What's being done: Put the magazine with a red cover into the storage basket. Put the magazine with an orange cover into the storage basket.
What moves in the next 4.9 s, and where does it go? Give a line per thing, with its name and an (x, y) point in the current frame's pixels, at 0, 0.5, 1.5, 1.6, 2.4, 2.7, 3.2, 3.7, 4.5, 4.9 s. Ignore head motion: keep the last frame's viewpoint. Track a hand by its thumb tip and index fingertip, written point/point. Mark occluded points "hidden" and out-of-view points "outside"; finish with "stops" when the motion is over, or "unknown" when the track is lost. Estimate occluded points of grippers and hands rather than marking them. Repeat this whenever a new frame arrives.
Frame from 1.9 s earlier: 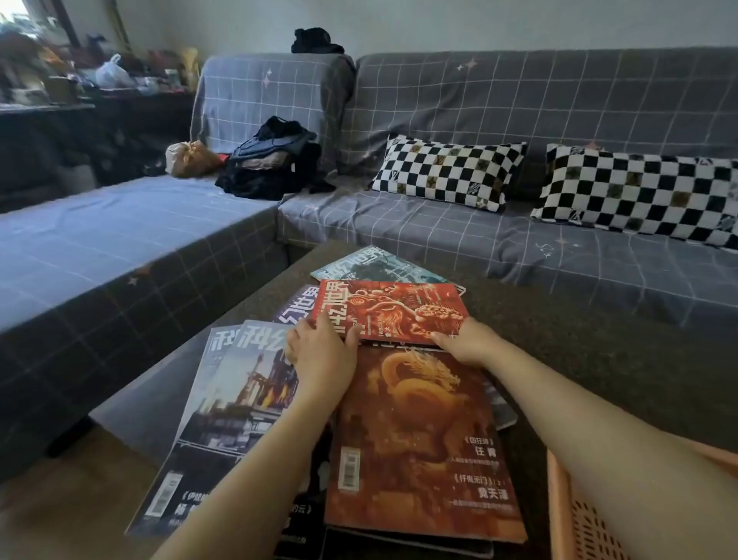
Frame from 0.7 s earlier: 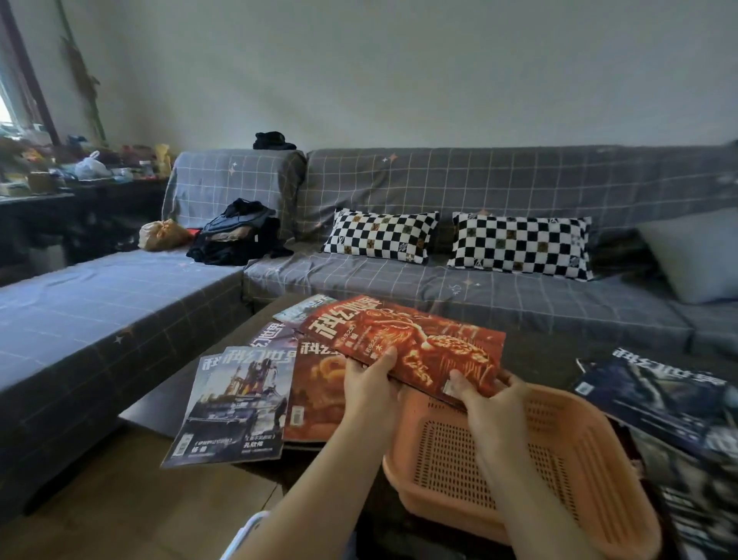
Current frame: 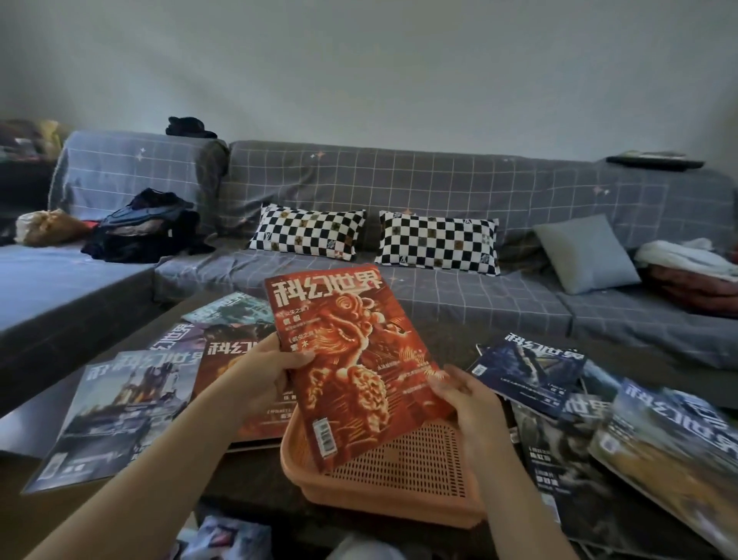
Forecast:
red magazine with dragon artwork: (355, 358) (406, 391) (411, 394) (409, 393) (413, 393) (413, 393) (413, 393) (413, 393) (413, 393) hidden
orange magazine with golden dragon: (236, 375) (236, 375) (236, 375) (236, 375) (236, 375) (236, 375) (243, 388) (202, 396) (384, 368) (417, 387)
left hand: (320, 357)/(320, 338) (368, 369)/(359, 351) (375, 379)/(369, 371) (374, 381)/(367, 374) (263, 372)/(261, 362) (220, 394)/(214, 384) (209, 391)/(201, 396) (134, 422)/(133, 414) (330, 377)/(330, 371) (375, 393)/(370, 382)
right hand: (425, 379)/(439, 366) (430, 407)/(459, 378) (438, 411)/(456, 397) (438, 411)/(456, 398) (293, 363)/(302, 340) (254, 391)/(273, 370) (262, 410)/(293, 389) (246, 418)/(258, 409) (416, 384)/(423, 374) (451, 402)/(457, 400)

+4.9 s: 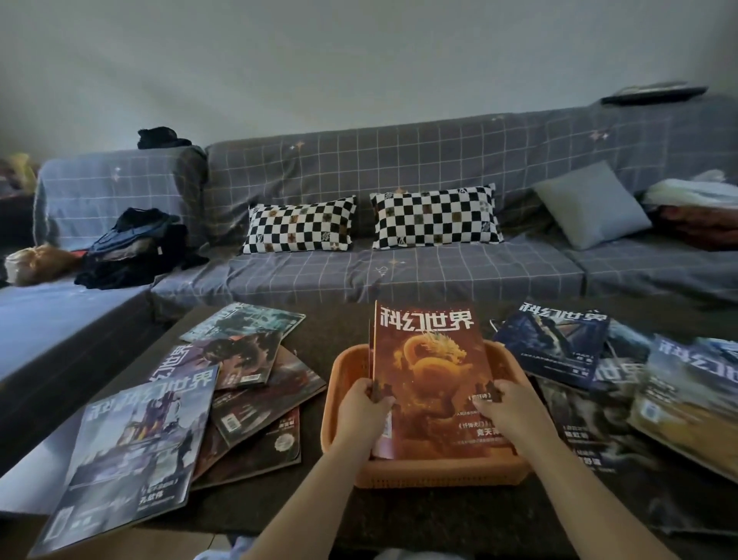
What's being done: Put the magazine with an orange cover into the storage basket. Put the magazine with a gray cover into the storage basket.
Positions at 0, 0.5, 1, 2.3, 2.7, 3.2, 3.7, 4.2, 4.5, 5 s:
gray magazine with rocket launch tower: (136, 450) (136, 450) (136, 450) (136, 450) (150, 446) (180, 473) (279, 397) (418, 371) (434, 376) (429, 386)
left hand: (389, 393)/(382, 382) (379, 394)/(373, 381) (377, 392)/(384, 398) (155, 450)/(158, 442) (136, 455)/(98, 461) (121, 505)/(114, 503) (204, 421)/(198, 416) (366, 380)/(360, 371) (389, 375)/(392, 368) (378, 384)/(384, 391)
right hand: (472, 392)/(479, 389) (472, 405)/(482, 405) (471, 405)/(477, 407) (211, 453)/(211, 432) (193, 456)/(203, 435) (220, 466)/(232, 449) (315, 406)/(334, 377) (457, 382)/(470, 355) (472, 384)/(482, 374) (463, 403)/(465, 405)

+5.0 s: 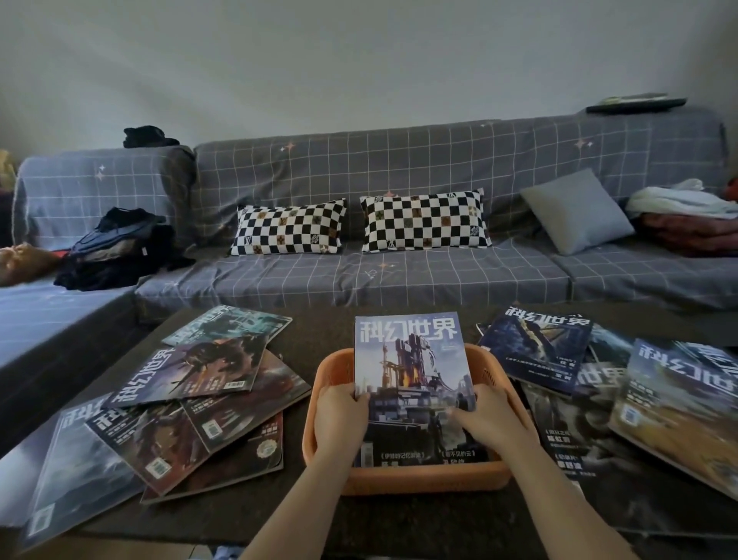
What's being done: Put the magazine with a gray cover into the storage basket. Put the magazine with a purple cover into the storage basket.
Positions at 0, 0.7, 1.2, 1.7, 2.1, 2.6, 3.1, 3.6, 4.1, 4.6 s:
gray magazine with rocket launch tower: (415, 390) (417, 390) (432, 365) stops
purple magazine with spiked spacecraft: (196, 369) (196, 369) (196, 369) (196, 369) (193, 372) (195, 374) (201, 403) (190, 382) (343, 360) (423, 378)
left hand: (363, 388)/(368, 396) (362, 388)/(364, 404) (290, 357)/(276, 335) (192, 376)/(183, 376) (188, 381)/(156, 384) (182, 388)/(147, 390) (176, 432)/(157, 425) (144, 439)/(125, 418) (303, 406)/(286, 384) (388, 407)/(380, 386)
right hand: (447, 408)/(449, 409) (442, 396)/(448, 403) (351, 350)/(358, 334) (242, 356)/(249, 348) (229, 367)/(248, 347) (206, 372)/(248, 335) (204, 420)/(258, 385) (216, 412)/(249, 390) (369, 392)/(394, 367) (442, 412)/(453, 382)

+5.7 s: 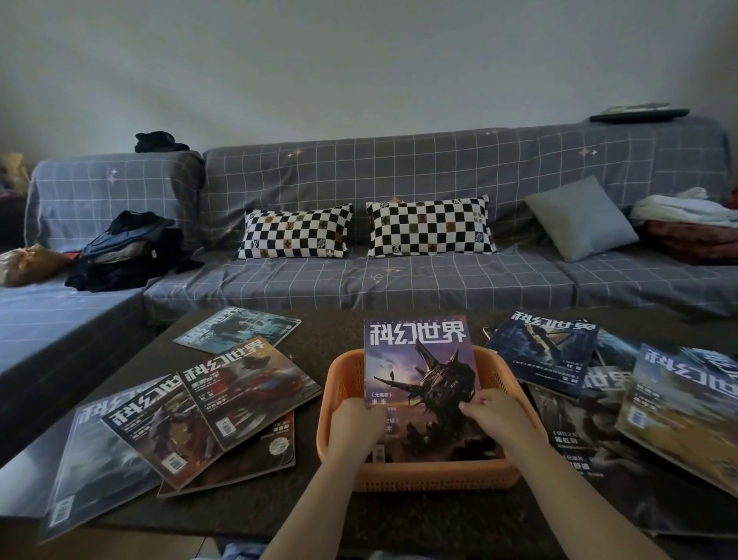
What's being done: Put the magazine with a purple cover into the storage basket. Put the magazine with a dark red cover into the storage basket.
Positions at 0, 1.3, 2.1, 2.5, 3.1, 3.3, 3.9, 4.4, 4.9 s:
purple magazine with spiked spacecraft: (423, 390) (433, 378) (433, 378) (433, 378) (433, 378) hidden hidden hidden hidden
dark red magazine with orange corner: (249, 389) (249, 389) (252, 389) (230, 370) (368, 353) (413, 365) (435, 384) (427, 386) (426, 389)
left hand: (380, 406)/(384, 418) (230, 396)/(230, 385) (226, 403)/(220, 399) (189, 400)/(182, 388) (320, 383)/(315, 367) (366, 387)/(363, 369) (382, 399)/(371, 381) (376, 403)/(369, 400) (380, 401)/(385, 405)
right hand: (459, 400)/(461, 408) (270, 376)/(275, 365) (274, 381)/(291, 384) (264, 371)/(287, 363) (400, 363)/(417, 341) (443, 374)/(459, 353) (465, 396)/(478, 388) (462, 399)/(468, 396) (458, 398)/(473, 388)

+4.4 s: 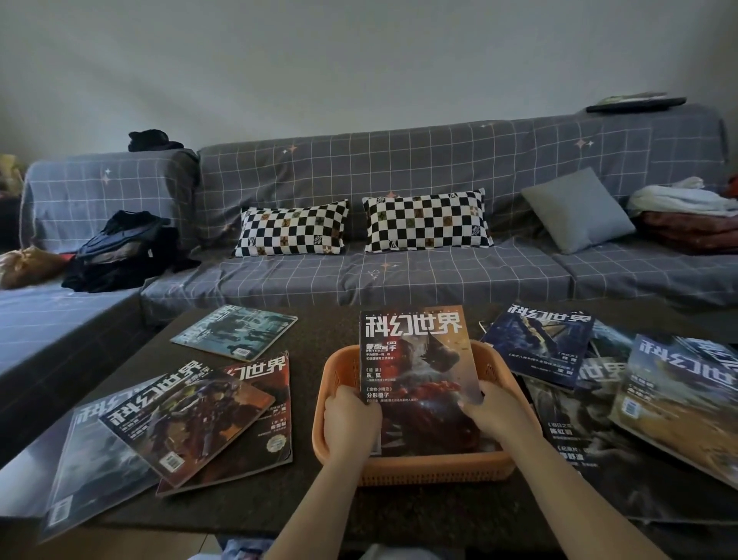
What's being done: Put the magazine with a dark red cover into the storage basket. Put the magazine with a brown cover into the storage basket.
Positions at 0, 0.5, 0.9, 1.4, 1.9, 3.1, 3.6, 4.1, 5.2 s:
brown magazine with armored robot: (188, 419) (188, 419) (188, 419) (188, 419) (188, 419) (198, 419) (270, 370) (405, 367) (421, 383)
left hand: (372, 399)/(364, 396) (375, 397)/(381, 400) (381, 394)/(384, 396) (285, 376)/(277, 356) (178, 428)/(179, 415) (128, 456)/(122, 440) (196, 411)/(194, 392) (358, 382)/(357, 362) (370, 389)/(381, 397)
right hand: (457, 393)/(464, 390) (453, 392)/(468, 382) (452, 388)/(472, 380) (329, 367)/(332, 351) (217, 406)/(224, 396) (228, 441)/(250, 429) (300, 388)/(313, 371) (439, 378)/(447, 362) (462, 390)/(461, 386)

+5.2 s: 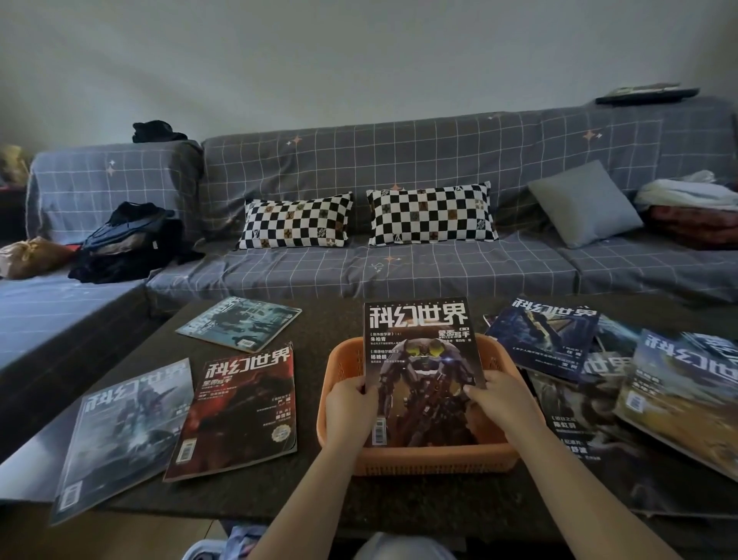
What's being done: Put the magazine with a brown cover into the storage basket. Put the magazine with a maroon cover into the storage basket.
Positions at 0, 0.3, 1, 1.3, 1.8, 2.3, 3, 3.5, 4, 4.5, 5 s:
maroon magazine with dark figure: (238, 411) (238, 411) (238, 411) (238, 411) (229, 406) (216, 427) (226, 393) (386, 367) (430, 368) (429, 372) (426, 375)
left hand: (374, 381)/(385, 388) (377, 378)/(369, 388) (296, 366)/(287, 353) (216, 403)/(215, 398) (200, 419)/(191, 415) (188, 444)/(172, 433) (175, 416)/(160, 401) (342, 377)/(326, 361) (392, 373)/(379, 359) (372, 380)/(379, 372) (372, 375)/(384, 387)
right hand: (466, 382)/(465, 379) (464, 384)/(460, 381) (340, 372)/(352, 346) (255, 402)/(262, 378) (261, 419)/(283, 399) (252, 438)/(271, 425) (292, 393)/(301, 383) (430, 371)/(435, 362) (466, 371)/(467, 366) (467, 384)/(467, 391) (461, 393)/(463, 399)

